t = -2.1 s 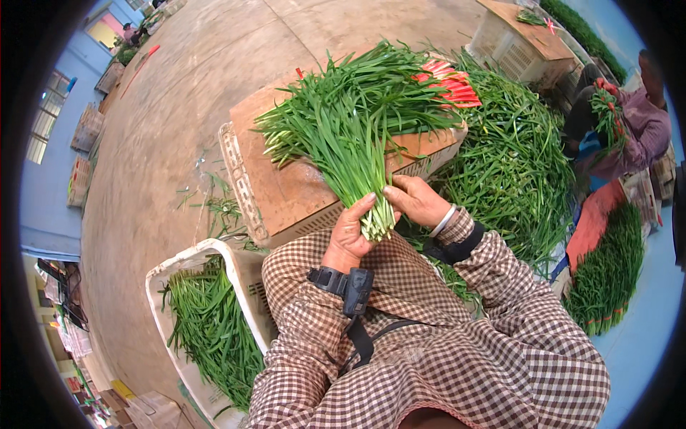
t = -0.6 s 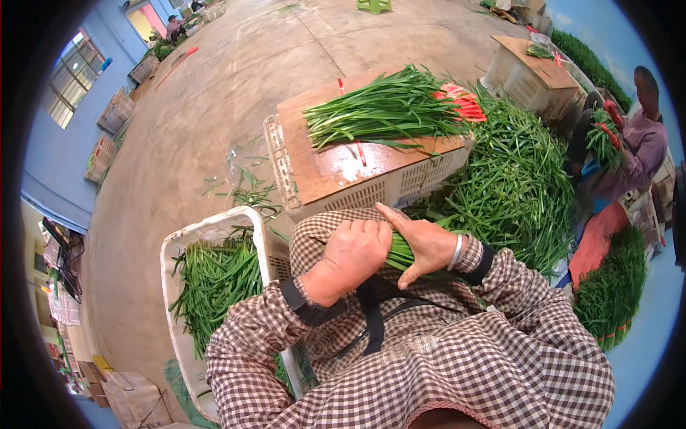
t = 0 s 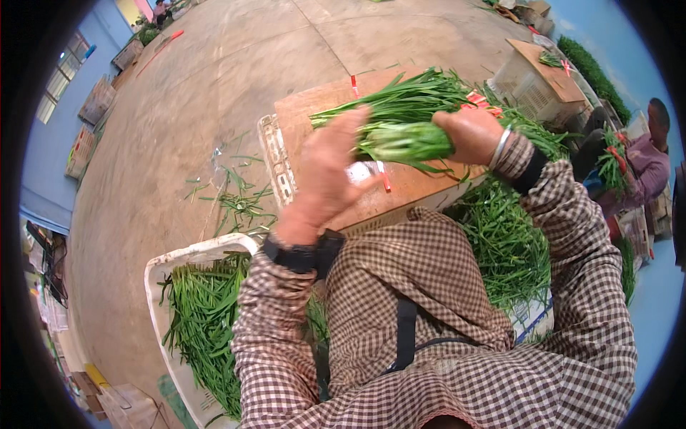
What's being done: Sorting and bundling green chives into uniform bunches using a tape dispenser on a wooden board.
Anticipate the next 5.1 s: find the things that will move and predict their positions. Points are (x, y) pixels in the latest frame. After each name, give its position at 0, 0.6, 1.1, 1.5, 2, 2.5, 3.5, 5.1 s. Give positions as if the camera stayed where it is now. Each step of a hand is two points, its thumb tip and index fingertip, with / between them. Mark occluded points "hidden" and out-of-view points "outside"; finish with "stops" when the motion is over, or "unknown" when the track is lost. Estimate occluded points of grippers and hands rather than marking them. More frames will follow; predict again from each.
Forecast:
thick handful of green chives: (429, 140) (405, 102) (409, 105) (394, 99) (375, 120) hidden hidden hidden
large bundle of green chives: (399, 103) (399, 103) (399, 103) (399, 103) (399, 103) (393, 134) (426, 111) (391, 127)
left hand: (371, 164)/(359, 113) (344, 152)/(341, 148) (324, 154)/(323, 150) (298, 151)/(296, 142) (307, 154)/(308, 152) (346, 106)/(339, 96) (358, 181)/(355, 122) (361, 162)/(361, 144)
right hand: (447, 147)/(446, 130) (415, 109)/(407, 91) (424, 115)/(411, 94) (408, 102)/(401, 91) (383, 128)/(376, 117) (372, 129)/(371, 124) (378, 175)/(361, 118) (393, 166)/(366, 115)

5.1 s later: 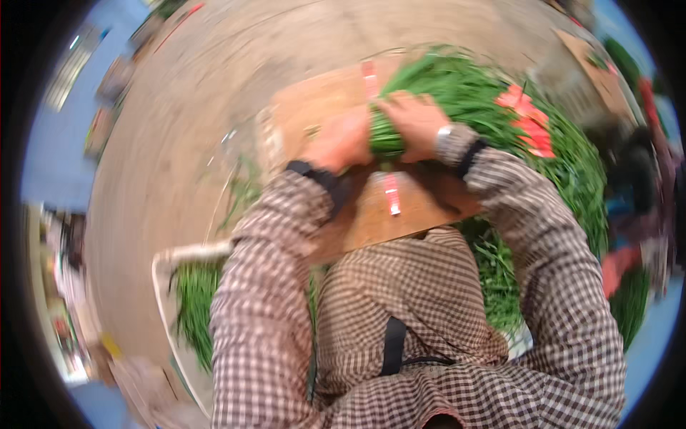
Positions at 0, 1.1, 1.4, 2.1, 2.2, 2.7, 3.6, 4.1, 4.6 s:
thin handful of green chives: hidden hidden hidden (248, 271) (264, 268) (229, 294) (279, 276) (276, 278) (219, 309)
left hand: (379, 147)/(380, 127) (197, 296)/(190, 285) (277, 281)/(269, 267) (251, 265)/(243, 261) (261, 265)/(251, 264) (218, 277)/(216, 271) (267, 264)/(268, 264) (274, 266)/(269, 261) (208, 286)/(212, 278)
right hand: (413, 154)/(387, 96) (418, 147)/(382, 91) (419, 148)/(387, 91) (415, 130)/(398, 85) (414, 133)/(396, 89) (414, 125)/(400, 86) (408, 145)/(394, 118) (412, 148)/(398, 124) (402, 152)/(391, 128)

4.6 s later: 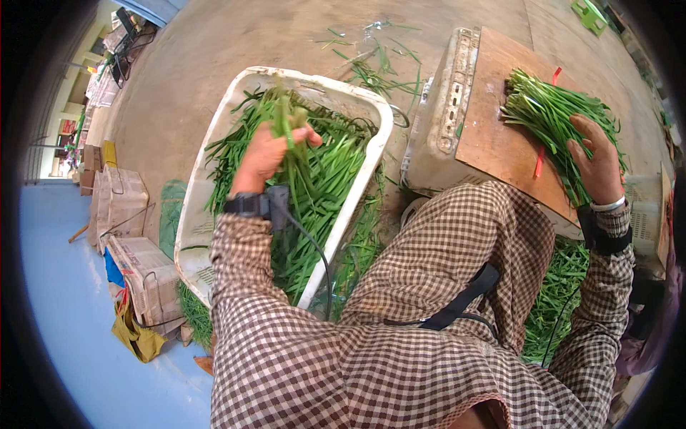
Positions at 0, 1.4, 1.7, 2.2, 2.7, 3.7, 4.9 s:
thin handful of green chives: (298, 161) (535, 225) (510, 244) (492, 261) (500, 260) (497, 261) (490, 272)
left hand: (305, 129)/(308, 123) (493, 276)/(500, 239) (480, 284)/(485, 269) (469, 292)/(475, 274) (476, 284)/(479, 271) (476, 287)/(478, 276) (471, 299)/(475, 287)
right hand: (574, 140)/(575, 118) (590, 203)/(573, 180) (562, 228)/(547, 222) (538, 247)/(548, 225) (547, 254)/(557, 235) (537, 250)/(542, 244) (521, 245)/(520, 235)

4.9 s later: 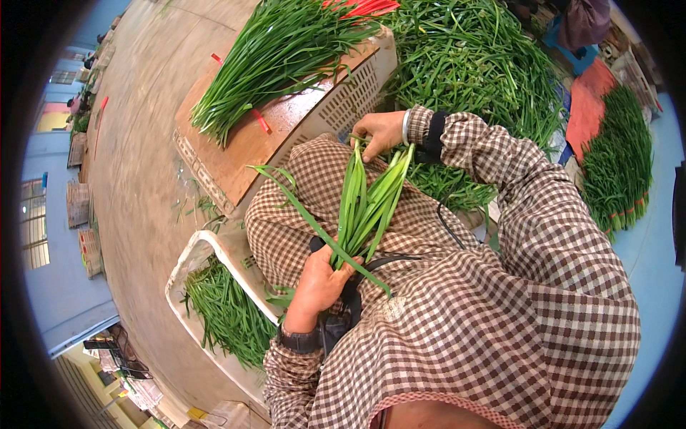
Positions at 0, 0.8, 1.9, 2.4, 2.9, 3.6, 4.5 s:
thin handful of green chives: (362, 214) (366, 221) (373, 225) (331, 222) (310, 220) (330, 211) (323, 232)
left hand: (359, 259)/(355, 245) (360, 266)/(360, 246) (367, 263)/(362, 240) (330, 262)/(332, 228) (301, 252)/(339, 224) (331, 247)/(339, 232) (305, 239)/(320, 213)
right hand: (363, 159)/(361, 150) (337, 108)/(349, 100) (255, 181)/(254, 170) outside (357, 114)/(355, 118) (352, 96)/(352, 96) (353, 137)/(355, 136)

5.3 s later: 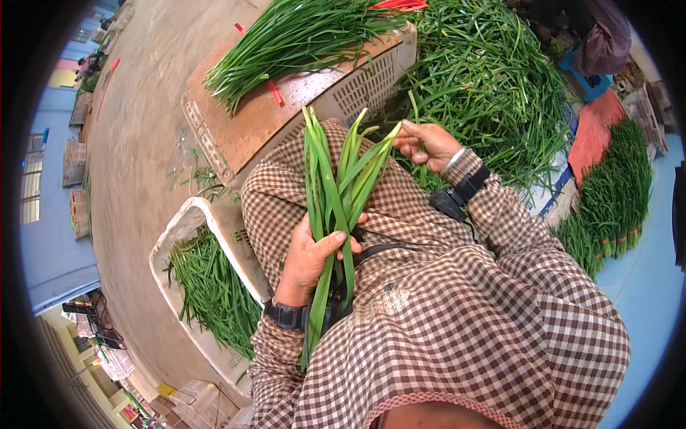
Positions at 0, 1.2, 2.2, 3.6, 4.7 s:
thin handful of green chives: (334, 204) (314, 184) (374, 63) (325, 179) (311, 173)
left hand: (345, 231)/(345, 206) (328, 223)/(329, 200) (207, 196)/(189, 134) (222, 146)/(239, 130) (203, 155)/(237, 135)
right hand: (403, 121)/(398, 135) (502, 70)/(506, 77) outside (336, 156)/(319, 153) (288, 182)/(298, 181)

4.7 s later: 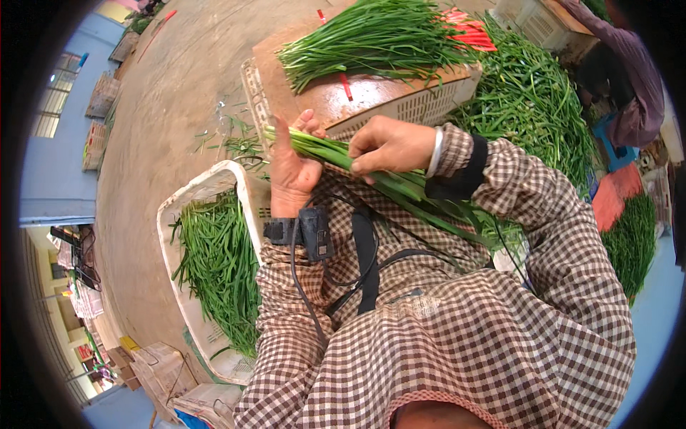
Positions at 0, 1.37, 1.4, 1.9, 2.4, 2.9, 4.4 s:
large bundle of green chives: (364, 43) (364, 43) (364, 43) (364, 43) (364, 43) (364, 43) (372, 72)
thin handful of green chives: (370, 169) (377, 155) (377, 154) (352, 146) (370, 48) (341, 27) hidden
left hand: (273, 121)/(306, 116) (303, 119)/(314, 106) (301, 117)/(313, 106) (297, 119)/(308, 107) (299, 92)/(308, 84) (290, 72)/(254, 44) (327, 75)/(315, 29)
right hand: (351, 170)/(358, 173) (453, 81)/(453, 52) (429, 93)/(426, 56) (367, 155)/(362, 139) (389, 51)/(386, 44) (342, 28)/(329, 25) (330, 47)/(337, 47)

